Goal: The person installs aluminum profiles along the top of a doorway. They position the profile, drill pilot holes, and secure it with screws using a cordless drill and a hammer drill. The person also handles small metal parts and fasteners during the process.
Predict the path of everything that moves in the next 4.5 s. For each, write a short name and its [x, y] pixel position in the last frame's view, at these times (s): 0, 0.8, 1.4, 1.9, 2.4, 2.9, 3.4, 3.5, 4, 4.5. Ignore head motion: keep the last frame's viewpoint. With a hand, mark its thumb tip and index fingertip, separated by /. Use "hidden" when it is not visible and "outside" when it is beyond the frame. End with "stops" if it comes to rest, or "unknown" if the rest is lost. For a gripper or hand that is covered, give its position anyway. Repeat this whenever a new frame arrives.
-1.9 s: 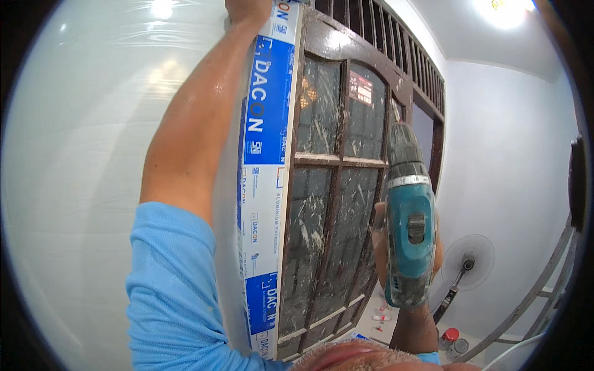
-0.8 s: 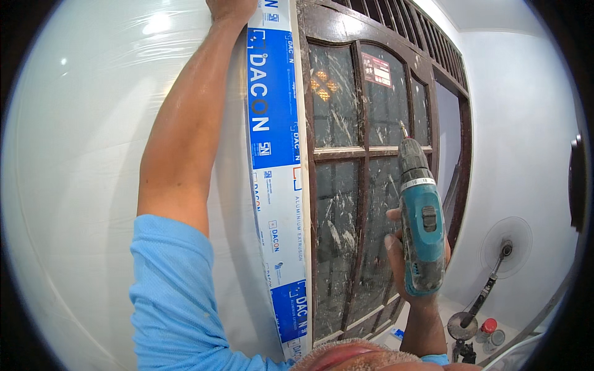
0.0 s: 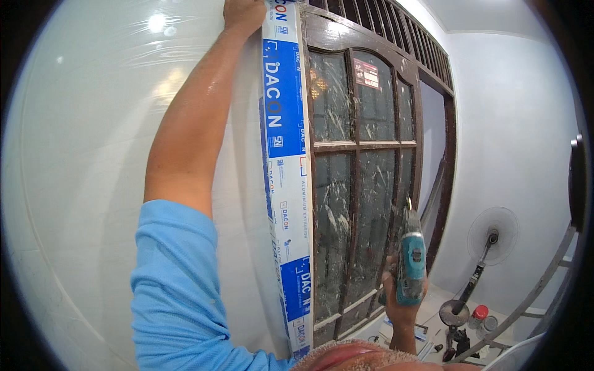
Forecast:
teal cordless drill: [411, 258] outside outside outside outside outside hidden hidden hidden hidden
dark green Bosch corded hammer drill: hidden hidden outside outside outside outside outside outside [372, 244] [304, 144]
left hand: outside [384, 257]/[395, 238] outside outside outside outside outside outside [371, 257]/[370, 211] [307, 101]/[321, 97]
right hand: [389, 277]/[402, 258] outside unknown

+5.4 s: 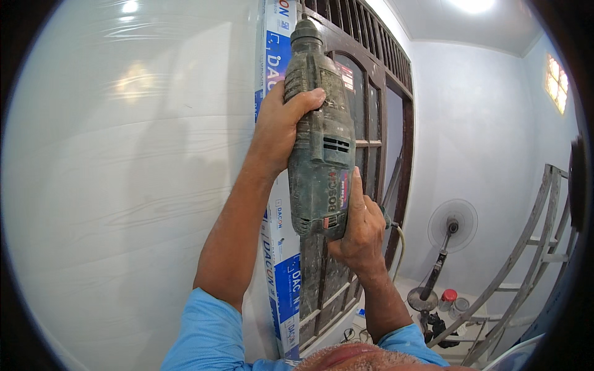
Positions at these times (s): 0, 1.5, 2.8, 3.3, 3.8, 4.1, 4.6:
dark green Bosch corded hammer drill: [320, 137] [312, 107] stops
left hand: [318, 92]/[321, 89] [309, 50]/[319, 64] stops
right hand: [318, 215]/[361, 169] [302, 188]/[352, 136] [299, 187]/[347, 134] [299, 187]/[348, 133] stops

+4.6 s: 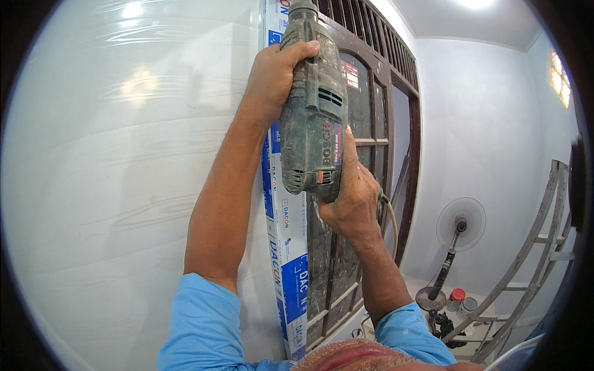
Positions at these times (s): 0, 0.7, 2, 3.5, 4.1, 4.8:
dark green Bosch corded hammer drill: [315, 101] [316, 100] [314, 97] [317, 94] [317, 92] [316, 80]
left hand: [313, 45]/[319, 60] [313, 45]/[319, 58] [313, 41]/[318, 54] [313, 39]/[318, 53] [311, 36]/[317, 47] [312, 25]/[317, 35]
right hand: [309, 183]/[354, 128] [311, 182]/[354, 127] [309, 177]/[351, 124] [324, 172]/[354, 121] [321, 170]/[352, 120] [332, 161]/[353, 105]

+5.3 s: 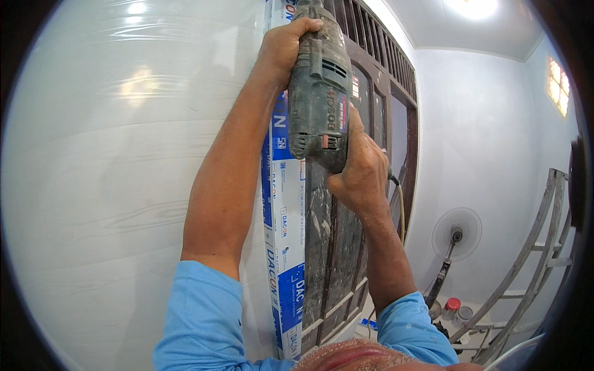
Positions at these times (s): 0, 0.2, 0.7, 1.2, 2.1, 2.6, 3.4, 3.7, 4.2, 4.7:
dark green Bosch corded hammer drill: [320, 76] [320, 76] [320, 85] [321, 97] [319, 157] [357, 272] outside hidden hidden outside
left hand: [318, 25]/[322, 33] [317, 24]/[322, 33] [314, 32]/[322, 43] [315, 41]/[324, 54] [316, 112]/[314, 109] [359, 287]/[348, 258] outside outside outside outside
right hand: [336, 162]/[356, 104] [337, 161]/[356, 103] [339, 172]/[357, 113] [337, 180]/[359, 124] [317, 235]/[354, 193] [337, 330]/[369, 266] unknown

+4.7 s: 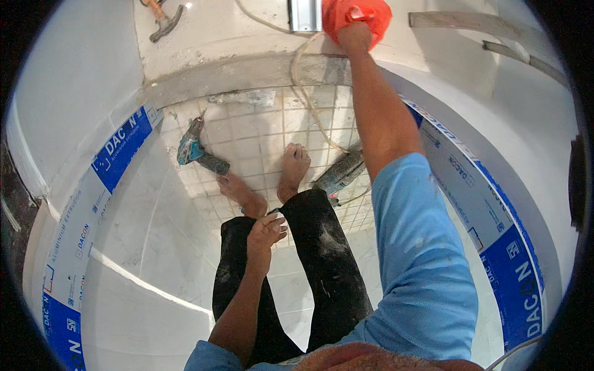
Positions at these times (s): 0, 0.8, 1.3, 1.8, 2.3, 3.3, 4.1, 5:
left hand: [276, 224]/[277, 216] [269, 221]/[273, 214] [270, 221]/[274, 215] [278, 189]/[284, 177] unknown
right hand: [341, 28]/[347, 30] [353, 25]/[356, 29] [356, 31]/[364, 30] [335, 72]/[332, 67] unknown

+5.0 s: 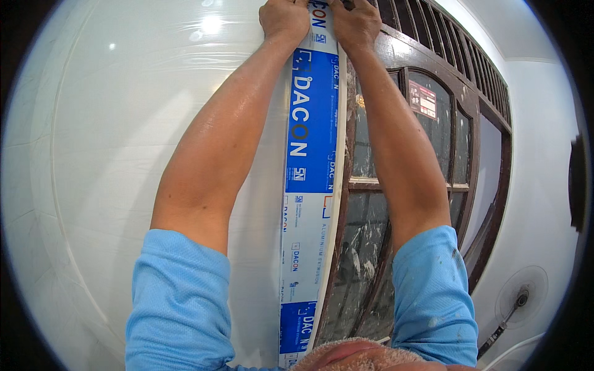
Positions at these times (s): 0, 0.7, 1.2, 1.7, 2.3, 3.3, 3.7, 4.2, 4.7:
left hand: outside/[301, 5] outside/[299, 1] outside/[303, 2] outside outside/[305, 8] [305, 6]/[311, 13] [303, 10]/[310, 19] [297, 14]/[305, 22] [312, 11]/[319, 22]
right hand: outside/[342, 2] outside [350, 15]/[348, 9] [337, 11]/[340, 14] [322, 32]/[322, 36] [332, 27]/[336, 39] [333, 24]/[334, 38] [326, 27]/[324, 40] [328, 34]/[324, 40]

